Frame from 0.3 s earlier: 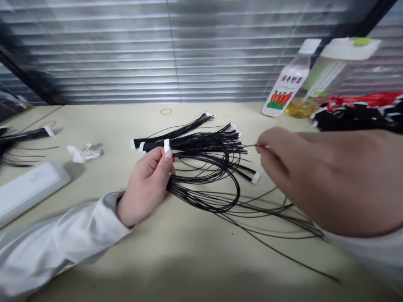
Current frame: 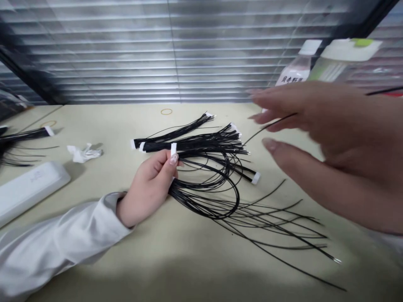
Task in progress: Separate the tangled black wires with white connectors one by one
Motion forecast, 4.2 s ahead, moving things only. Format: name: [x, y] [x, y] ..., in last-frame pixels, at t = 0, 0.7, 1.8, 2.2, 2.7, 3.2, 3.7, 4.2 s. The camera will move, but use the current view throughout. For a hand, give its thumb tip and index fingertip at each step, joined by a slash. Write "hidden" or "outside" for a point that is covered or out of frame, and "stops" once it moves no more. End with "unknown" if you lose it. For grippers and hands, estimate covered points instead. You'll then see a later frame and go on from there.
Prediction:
looped black wire harness with white connectors: [201, 198] [204, 202] [207, 211] [209, 211] [208, 211] [209, 212] [212, 217] [214, 221]
left hand: [179, 158]/[176, 173] [180, 161]/[180, 177] [188, 170]/[183, 185] [188, 172]/[182, 187] [189, 171]/[180, 186] [190, 173]/[181, 188] [194, 177]/[184, 192] [198, 181]/[189, 194]
right hand: [281, 147]/[258, 107] [252, 129]/[256, 97] [212, 174]/[214, 180] [214, 170]/[223, 181] [215, 166]/[220, 179] [214, 167]/[221, 181] [214, 171]/[219, 183] [211, 174]/[215, 183]

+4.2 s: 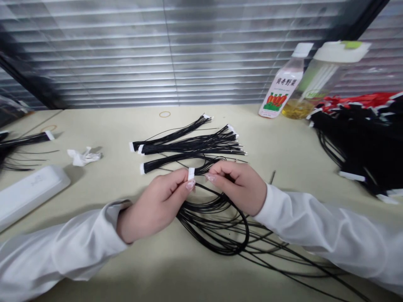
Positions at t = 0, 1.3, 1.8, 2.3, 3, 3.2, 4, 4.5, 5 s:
looped black wire harness with white connectors: [211, 221] [201, 208] [204, 211] [207, 215] [208, 218] [208, 219] [209, 220] [209, 225] [210, 228]
left hand: [195, 182]/[186, 195] [175, 161]/[173, 179] [177, 167]/[177, 181] [181, 170]/[179, 183] [182, 171]/[180, 184] [182, 172]/[179, 185] [184, 173]/[180, 185] [184, 176]/[180, 188] [186, 180]/[183, 190]
right hand: [208, 175]/[212, 184] [209, 199]/[213, 207] [198, 207]/[200, 213] [200, 203]/[198, 211] [194, 208]/[192, 211] [195, 209]/[192, 212] [199, 207]/[199, 208] [189, 204]/[192, 214] [188, 210]/[194, 218]

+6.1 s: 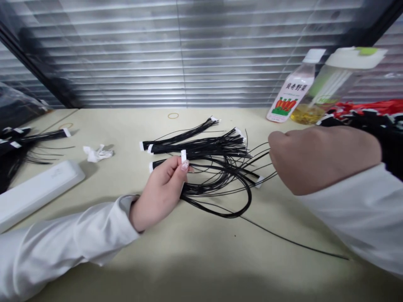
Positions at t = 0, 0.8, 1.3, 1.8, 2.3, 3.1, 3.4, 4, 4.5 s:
looped black wire harness with white connectors: [213, 193] [213, 199] [214, 210] [216, 216] [217, 218] [216, 214] [213, 214] [214, 213] [216, 212]
left hand: [189, 164]/[188, 174] [192, 165]/[189, 179] [192, 170]/[192, 185] [197, 175]/[193, 190] [199, 179]/[195, 194] [195, 171]/[193, 186] [192, 167]/[191, 182] stops
right hand: [292, 152]/[290, 160] [304, 100]/[284, 90] [221, 175]/[215, 176] [219, 176]/[227, 186] [221, 181]/[216, 186] [209, 200]/[214, 174] [214, 205]/[236, 208] [212, 204]/[217, 207] [225, 183]/[231, 193]

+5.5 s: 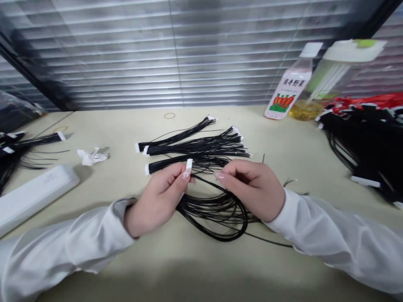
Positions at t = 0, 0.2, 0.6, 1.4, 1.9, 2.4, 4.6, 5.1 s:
looped black wire harness with white connectors: [211, 211] [211, 212] [212, 212] [214, 214] [215, 216] [217, 218] [210, 207] [209, 208]
left hand: [190, 172]/[187, 188] [189, 172]/[189, 187] [190, 172]/[190, 186] [195, 178]/[186, 192] [196, 180]/[191, 194] [199, 184]/[195, 195] [179, 167]/[181, 178] [176, 165]/[178, 179]
right hand: [217, 175]/[227, 188] [219, 176]/[229, 189] [219, 178]/[227, 191] [216, 176]/[218, 186] [215, 180]/[218, 188] [215, 178]/[215, 186] unknown

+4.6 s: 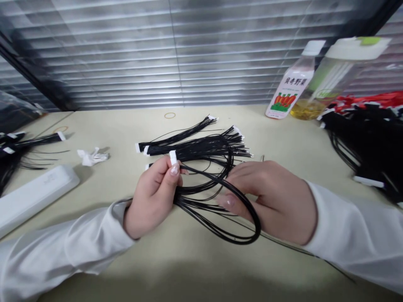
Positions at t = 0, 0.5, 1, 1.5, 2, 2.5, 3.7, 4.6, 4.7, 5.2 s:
looped black wire harness with white connectors: [211, 208] [210, 209] [216, 217] [218, 220] [215, 217] [215, 209] [211, 205] stops
left hand: [180, 167]/[181, 178] [177, 166]/[178, 180] [186, 177]/[186, 187] [187, 181]/[187, 190] [188, 173]/[187, 186] [187, 170]/[189, 181] [186, 166]/[188, 180] stops

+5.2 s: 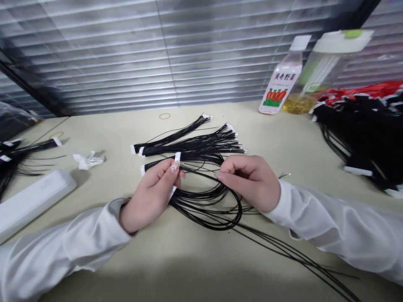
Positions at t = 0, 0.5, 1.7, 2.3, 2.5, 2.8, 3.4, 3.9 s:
looped black wire harness with white connectors: [204, 202] [204, 203] [203, 208] [208, 216] [210, 218] [212, 222] [210, 220] [207, 204]
left hand: [179, 164]/[182, 179] [180, 164]/[182, 179] [179, 165]/[177, 187] [190, 180]/[185, 196] [191, 184]/[186, 198] [193, 187]/[189, 200] [191, 181]/[184, 197] [177, 168]/[177, 182]
right hand: [217, 175]/[227, 185] [217, 175]/[226, 186] [215, 177]/[215, 184] [213, 180]/[208, 184] [213, 183]/[210, 188] [210, 185]/[210, 189] [203, 197]/[208, 182] [213, 183]/[235, 187]

